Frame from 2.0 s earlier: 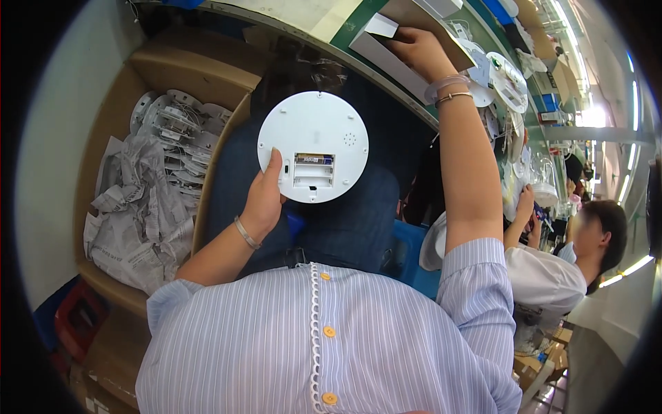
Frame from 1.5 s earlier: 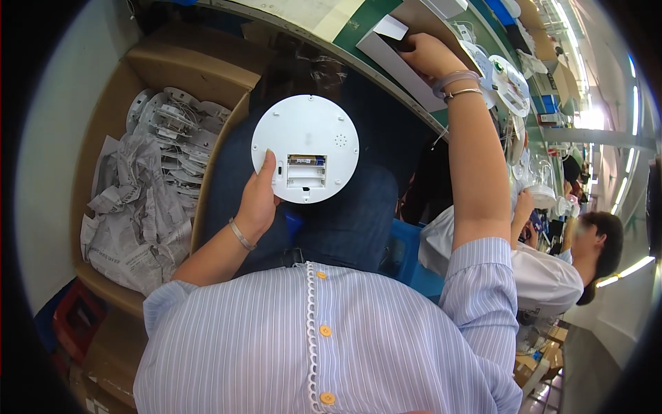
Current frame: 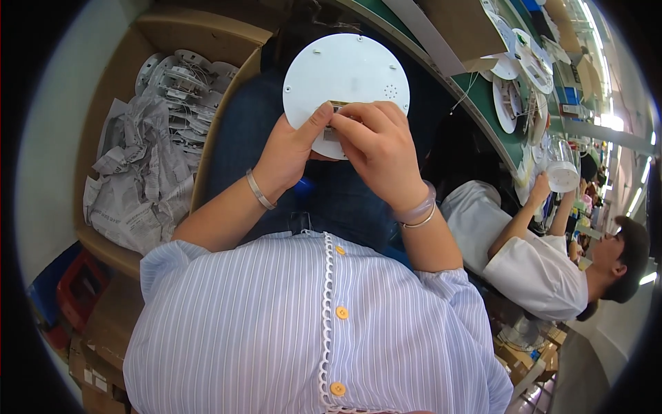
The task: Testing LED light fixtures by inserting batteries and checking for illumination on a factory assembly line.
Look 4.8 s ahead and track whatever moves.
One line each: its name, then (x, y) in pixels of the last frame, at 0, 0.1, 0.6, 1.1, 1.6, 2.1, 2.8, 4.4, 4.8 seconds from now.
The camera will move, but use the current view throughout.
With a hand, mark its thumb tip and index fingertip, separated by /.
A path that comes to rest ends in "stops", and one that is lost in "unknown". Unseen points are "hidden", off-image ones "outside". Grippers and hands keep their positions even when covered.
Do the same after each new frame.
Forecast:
round white LED fixture plate: (345, 96) (343, 93) (336, 89) (341, 81) (322, 73) (319, 79) (332, 80) (318, 71) (334, 68)
gold and blue AA battery: (339, 105) (335, 101) (333, 101) (338, 94) (318, 84) (318, 89) (339, 90) (325, 83) (337, 80)
gold and blue AA battery: (339, 113) (344, 116) (332, 115) (336, 108) (318, 98) (318, 103) (340, 104) (329, 97) (340, 97)
gold and blue AA battery: hidden hidden hidden hidden hidden hidden (423, 77) (331, 110) (342, 112)
left hand: (321, 102)/(333, 99) (323, 102)/(333, 97) (318, 101)/(319, 87) (319, 99)/(313, 83) (301, 93)/(291, 73) (294, 94)/(291, 81) (302, 89)/(317, 88) (279, 91)/(304, 88) (284, 82)/(314, 76)
right hand: (347, 135)/(339, 118) (355, 131)/(352, 106) (369, 115)/(377, 88) (373, 107)/(383, 86) (432, 49)/(442, 31) (415, 15)/(418, 9) (417, 86)/(426, 63) (344, 107)/(360, 78) (423, 128)/(387, 64)

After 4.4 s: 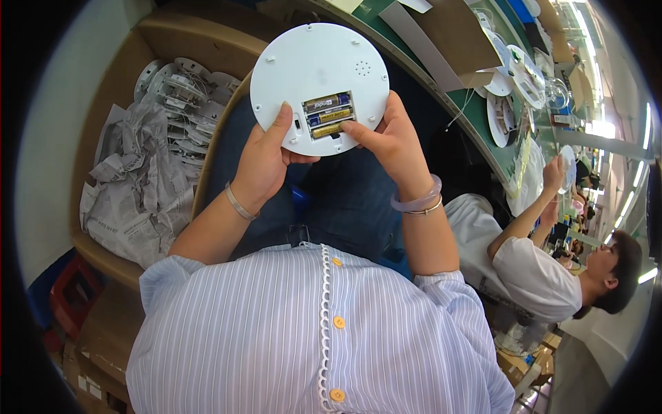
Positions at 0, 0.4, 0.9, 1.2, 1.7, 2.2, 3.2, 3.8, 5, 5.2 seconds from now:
round white LED fixture plate: (320, 90) (337, 89) (345, 101) (259, 61) (115, 163) (119, 331) (374, 164) (596, 120) (534, 119) (535, 118)
gold and blue AA battery: (327, 102) (340, 101) (342, 111) (254, 76) hidden hidden hidden hidden hidden hidden
gold and blue AA battery: (330, 116) (342, 117) (342, 130) (254, 94) hidden hidden hidden hidden hidden hidden
gold and blue AA battery: (332, 129) (344, 133) (345, 147) (255, 111) hidden hidden hidden hidden hidden hidden
left hand: (283, 110)/(306, 106) (290, 102)/(317, 96) (328, 143)/(332, 107) (224, 131)/(250, 94) (138, 212)/(125, 148) (150, 353)/(84, 343) (342, 181)/(357, 168) (294, 200)/(317, 196) (325, 183)/(350, 179) (320, 177)/(346, 170)
right hand: (345, 126)/(359, 97) (422, 149)/(386, 84) (341, 200)/(328, 189) (354, 202)/(345, 214) (364, 219)/(336, 180) (338, 253)/(320, 176) (420, 194)/(389, 165) (592, 148)/(586, 130) (538, 119)/(529, 114) (555, 128)/(544, 126)

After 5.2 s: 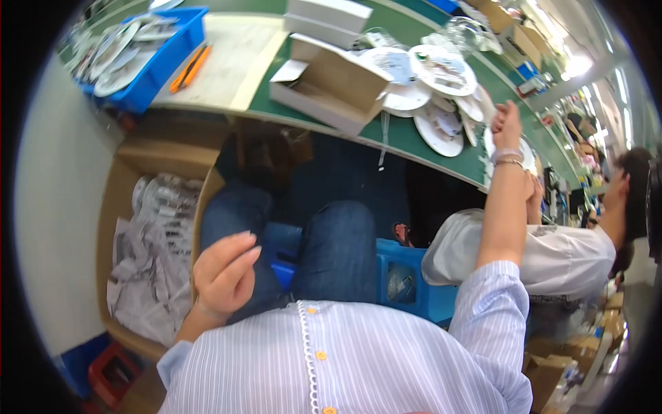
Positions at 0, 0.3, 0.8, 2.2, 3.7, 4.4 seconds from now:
round white LED fixture plate: hidden hidden hidden (205, 217) (287, 231) (286, 234)
gold and blue AA battery: hidden hidden hidden hidden (313, 167) (291, 234)
gold and blue AA battery: hidden hidden hidden hidden (327, 170) (304, 222)
left hand: (245, 258)/(256, 249) (199, 230)/(201, 218) (186, 252)/(180, 239) (208, 225)/(209, 223) (253, 246)/(253, 226) (263, 234)/(272, 221)
right hand: (510, 101)/(499, 106) (392, 92)/(390, 96) (315, 89)/(322, 81) (347, 76)/(342, 72) (320, 173)/(312, 163) (312, 243)/(302, 231)

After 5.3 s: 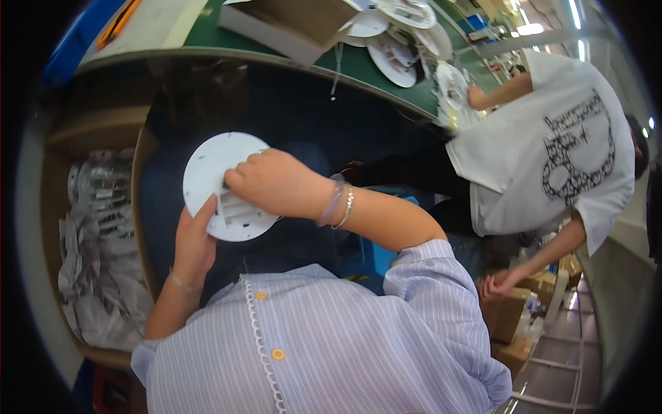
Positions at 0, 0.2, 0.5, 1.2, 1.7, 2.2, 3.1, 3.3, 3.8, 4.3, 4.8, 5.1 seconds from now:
round white LED fixture plate: (233, 186) (231, 187) (224, 180) (213, 177) (234, 190) (237, 183) (244, 174) (236, 174) (237, 169) (203, 151) (194, 158) (186, 159)
gold and blue AA battery: (242, 182) (242, 183) (242, 183) (224, 190) (235, 203) (240, 195) (239, 182) (239, 182) (240, 180) (206, 163) (197, 170) (187, 169)
gold and blue AA battery: hidden hidden hidden hidden hidden (273, 182) (245, 197) (248, 195) (244, 193) (213, 174) (203, 180) (192, 179)
open white cardboard box: (288, 25) (288, 25) (288, 25) (288, 25) (288, 25) (288, 25) (288, 25) (288, 25) (288, 25) (288, 25) (290, 5) (288, 16)
left hand: (211, 199)/(213, 182) (209, 200)/(211, 183) (198, 195)/(202, 178) (187, 194)/(190, 176) (204, 202)/(209, 183) (211, 190)/(221, 174) (217, 181)/(226, 166) (224, 191)/(222, 167) (231, 197)/(224, 164) (197, 181)/(190, 151) (186, 187)/(178, 162) (178, 185)/(170, 161)
right hand: (246, 192)/(243, 181) (237, 198)/(239, 183) (242, 199)/(244, 178) (238, 196)/(247, 184) (253, 205)/(262, 197) (253, 199)/(266, 187) (248, 207)/(242, 190) (255, 206)/(249, 175) (269, 178)/(263, 157) (265, 24)/(280, 9) (241, 41)/(267, 28) (278, 59)/(290, 44)

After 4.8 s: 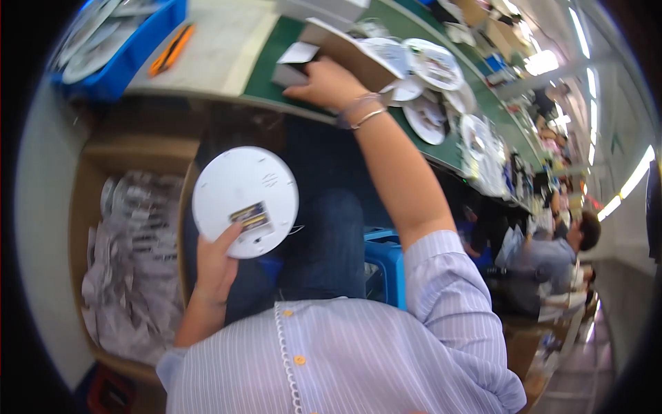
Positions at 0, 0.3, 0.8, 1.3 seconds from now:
right hand: (289, 96)/(311, 83) (322, 116)/(331, 100) (314, 110)/(319, 102) (292, 99)/(309, 85)

